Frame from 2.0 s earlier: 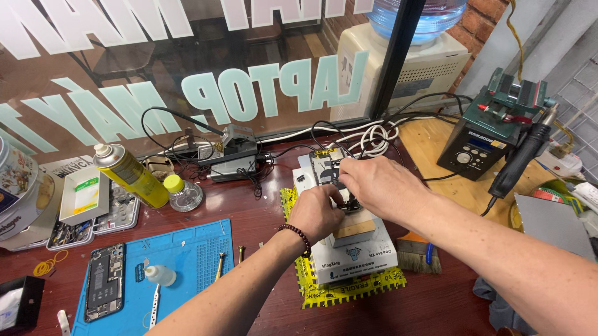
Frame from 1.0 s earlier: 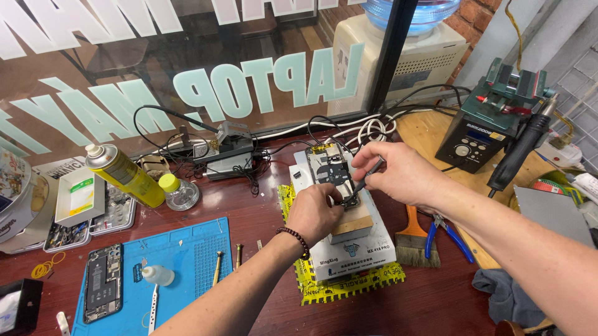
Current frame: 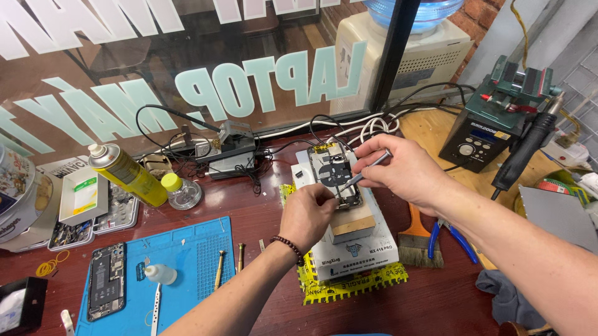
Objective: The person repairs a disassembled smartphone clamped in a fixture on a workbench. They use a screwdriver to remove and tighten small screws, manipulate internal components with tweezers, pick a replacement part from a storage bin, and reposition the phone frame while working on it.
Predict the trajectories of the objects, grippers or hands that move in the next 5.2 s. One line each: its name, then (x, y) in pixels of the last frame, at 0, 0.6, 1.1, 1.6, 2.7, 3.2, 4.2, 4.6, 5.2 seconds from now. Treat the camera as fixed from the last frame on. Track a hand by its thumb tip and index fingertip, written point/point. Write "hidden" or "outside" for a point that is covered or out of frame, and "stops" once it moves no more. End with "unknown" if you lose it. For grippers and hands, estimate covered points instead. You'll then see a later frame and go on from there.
gray precision screwdriver: (363, 175) (349, 173) (354, 173) (357, 181) (365, 189) (365, 196) (362, 190) (357, 170) (242, 245)
left hand: (335, 201)/(332, 201) (204, 248)/(202, 248) (220, 228)/(219, 225) (341, 217)/(332, 203) (334, 215)/(331, 208) (334, 220)/(330, 204) (328, 222)/(324, 200) (324, 212)/(322, 191) (250, 266)/(248, 270)
right hand: (364, 168)/(358, 157) (362, 161)/(359, 158) (361, 169)/(359, 153) (361, 178)/(356, 161) (374, 177)/(374, 169) (379, 184)/(377, 180) (374, 180)/(374, 174) (360, 170)/(360, 154) (336, 185)/(329, 172)

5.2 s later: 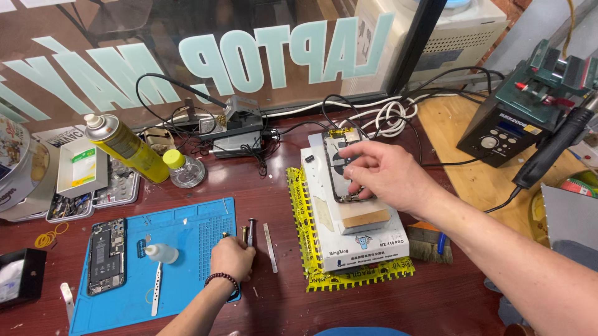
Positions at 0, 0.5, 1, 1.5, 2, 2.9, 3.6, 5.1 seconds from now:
brass precision screwdriver: (244, 235) (244, 235) (251, 234) (269, 204) (374, 167) (358, 184) hidden (363, 178)
brass precision screwdriver: (225, 236) (226, 240) (227, 245) (228, 250) (229, 258) stops
left hand: (252, 248)/(249, 252) (229, 241)/(219, 240) (256, 248)/(248, 243) (277, 208)/(270, 207) (338, 204)/(332, 186) stops
right hand: (348, 173)/(341, 158) (358, 176)/(350, 170) (360, 181)/(353, 175) (343, 185)/(338, 182) (366, 156)/(370, 147) (355, 175)/(352, 162) (334, 189)/(342, 174) (359, 171)/(350, 159)

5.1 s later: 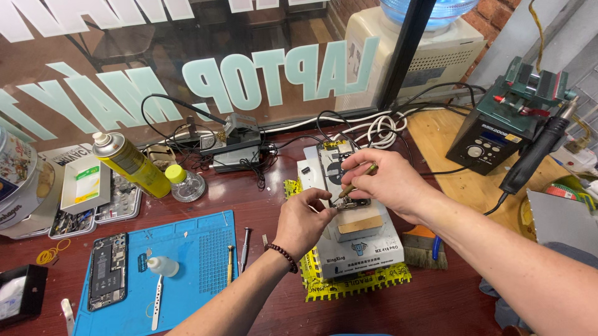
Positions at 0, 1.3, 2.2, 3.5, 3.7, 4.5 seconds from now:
brass precision screwdriver: (354, 185) (356, 187) (350, 179) (358, 197) (352, 206) (363, 192)
left hand: (332, 211)/(328, 200) (329, 211)/(327, 205) (257, 205)/(254, 216) (271, 195)/(271, 193) (329, 212)/(325, 201) (336, 209)/(337, 204)
right hand: (353, 180)/(344, 169) (353, 182)/(344, 174) (349, 172)/(344, 162) (354, 210)/(354, 202) (347, 214)/(341, 203) (356, 201)/(352, 192)

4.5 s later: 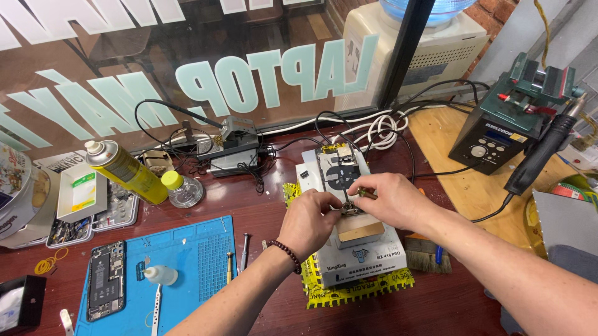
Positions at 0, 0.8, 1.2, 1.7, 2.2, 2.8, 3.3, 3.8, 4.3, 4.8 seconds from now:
brass precision screwdriver: (364, 194) (362, 206) (351, 205) (355, 198) (347, 191) (334, 193) (366, 197) (369, 199) (375, 191) (318, 185)
tiny silver metal bracket: hidden hidden hidden (339, 211) (335, 201) (215, 245) stops
left hand: (337, 212)/(337, 206) (335, 210)/(334, 208) (333, 215)/(335, 211) (333, 214)/(337, 212) (333, 205)/(335, 208) (213, 244)/(217, 249) (259, 216)/(260, 211) (336, 220)/(338, 207) (338, 221)/(339, 206) (325, 209)/(323, 216)
right hand: (358, 203)/(353, 194) (352, 213)/(348, 203) (339, 220)/(346, 210) (354, 205)/(353, 199) (341, 201)/(341, 198) (337, 202)/(332, 199) (370, 210)/(362, 196) (357, 216)/(354, 204) (363, 205)/(358, 193) (314, 189)/(316, 181)

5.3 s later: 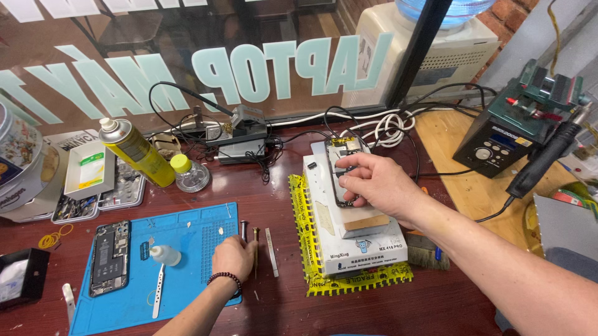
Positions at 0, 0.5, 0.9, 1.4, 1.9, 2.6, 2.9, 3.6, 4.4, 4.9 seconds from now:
gray precision screwdriver: (244, 232) (249, 232) (349, 172) (385, 182) (381, 185) (365, 191) (363, 190) (359, 188) (387, 182) (370, 193)
left hand: (257, 246)/(245, 249) (245, 242)/(241, 240) (339, 182)/(329, 178) (345, 215)/(337, 198) (344, 212)/(338, 204) stops
right hand: (343, 183)/(338, 170) (384, 177)/(375, 172) (349, 168)/(348, 147) (370, 173)/(369, 165) (369, 172)/(367, 165) (355, 176)/(363, 177) (362, 183)/(341, 175) (361, 178)/(350, 171) (378, 183)/(368, 170) (360, 181)/(359, 177)

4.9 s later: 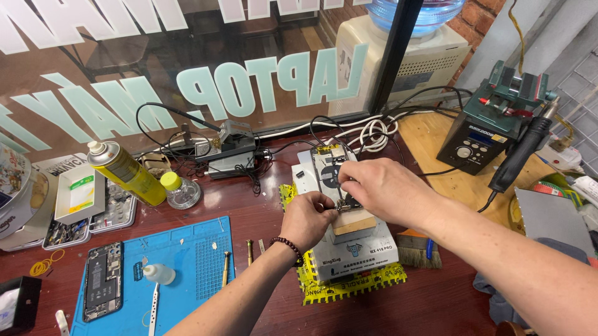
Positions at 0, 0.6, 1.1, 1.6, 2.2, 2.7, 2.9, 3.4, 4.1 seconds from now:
gray precision screwdriver: (347, 194) (338, 186) (365, 184) (363, 185) (372, 176) (344, 204) (339, 206) (384, 171) (355, 199)
left hand: (335, 213)/(331, 209) (334, 214)/(330, 211) (332, 210)/(331, 208) (333, 211)/(331, 209) (226, 238)/(222, 241) (202, 258)/(200, 259) (199, 256)/(197, 255) (213, 243)/(207, 240) (329, 218)/(331, 208)
right hand: (346, 185)/(345, 181) (357, 182)/(337, 174) (364, 175)/(355, 165) (361, 175)/(355, 163) (376, 159)/(381, 144) (346, 198)/(345, 173) (339, 199)/(340, 170) (370, 186)/(370, 164) (352, 213)/(351, 202)

